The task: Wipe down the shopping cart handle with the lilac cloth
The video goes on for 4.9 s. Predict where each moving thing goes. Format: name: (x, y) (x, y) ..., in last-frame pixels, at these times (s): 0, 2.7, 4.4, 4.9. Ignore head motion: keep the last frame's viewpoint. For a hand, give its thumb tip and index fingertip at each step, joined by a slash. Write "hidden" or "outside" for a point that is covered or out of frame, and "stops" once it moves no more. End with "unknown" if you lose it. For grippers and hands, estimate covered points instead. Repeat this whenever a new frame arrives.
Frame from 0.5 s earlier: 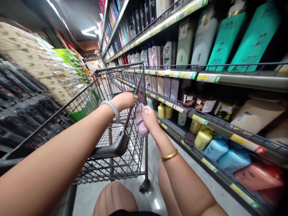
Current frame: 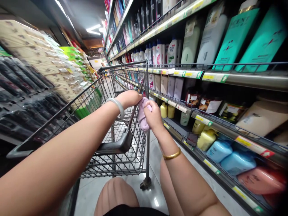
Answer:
lilac cloth: (143, 114) (146, 112) (146, 99) (145, 111)
right hand: (146, 109)/(145, 108) (148, 110)/(146, 107) (152, 103)/(147, 99) (145, 108)/(145, 107)

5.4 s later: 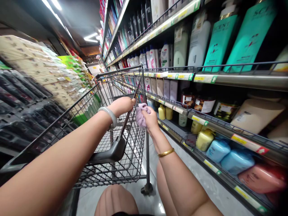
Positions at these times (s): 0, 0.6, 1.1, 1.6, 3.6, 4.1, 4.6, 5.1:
lilac cloth: (141, 115) (140, 115) (141, 115) (139, 109) (140, 118) (140, 118) (138, 117) (132, 113)
dark metal wire shopping cart: (108, 134) (109, 133) (109, 134) hidden (109, 134) (109, 134) (109, 132) (119, 119)
right hand: (142, 110)/(141, 109) (136, 112)/(139, 110) (139, 111)/(141, 111) (139, 106)/(140, 105) (139, 114)/(139, 112) (139, 114)/(140, 113) (137, 113)/(137, 111) (130, 111)/(132, 107)

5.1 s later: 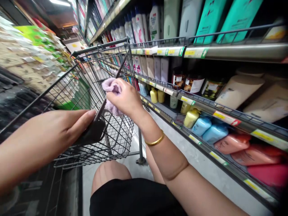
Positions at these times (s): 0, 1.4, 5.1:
lilac cloth: (111, 95) (125, 129) (19, 144)
dark metal wire shopping cart: (92, 101) (74, 113) (26, 144)
left hand: (94, 107)/(89, 124) (89, 115)/(93, 128) (24, 150)/(43, 154)
right hand: (108, 92)/(110, 88) (124, 124)/(125, 120) (5, 152)/(9, 148)

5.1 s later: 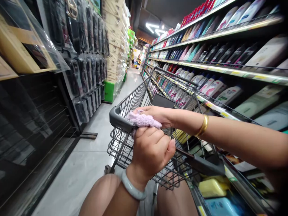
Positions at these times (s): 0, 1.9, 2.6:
lilac cloth: (143, 121) (186, 121) (132, 92)
dark metal wire shopping cart: (160, 129) (163, 124) (164, 124)
right hand: (133, 119)/(134, 117) (188, 129)/(185, 129) (133, 94)/(130, 90)

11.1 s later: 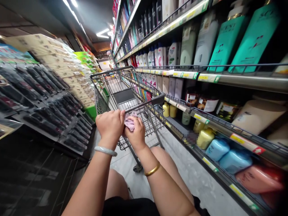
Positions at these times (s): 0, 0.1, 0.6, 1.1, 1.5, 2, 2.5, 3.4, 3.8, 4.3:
lilac cloth: (130, 122) (141, 119) (141, 118) (133, 122) (126, 125) (129, 127) (136, 122) (141, 121) (123, 138) (128, 137)
left hand: (124, 111)/(120, 119) (124, 112)/(120, 120) (123, 113)/(119, 117) (119, 116)/(113, 123) (119, 115)/(115, 122) (120, 115)/(116, 122) (120, 115)/(116, 121) (120, 115)/(116, 122) (119, 115)/(115, 122) (116, 116)/(113, 123)
right hand: (130, 123)/(131, 118) (140, 118)/(142, 113) (140, 119)/(142, 114) (133, 122)/(134, 118) (123, 127)/(122, 121) (116, 137)/(118, 134) (137, 124)/(137, 120) (143, 122)/(143, 119) (124, 141)/(122, 137) (129, 138)/(128, 135)

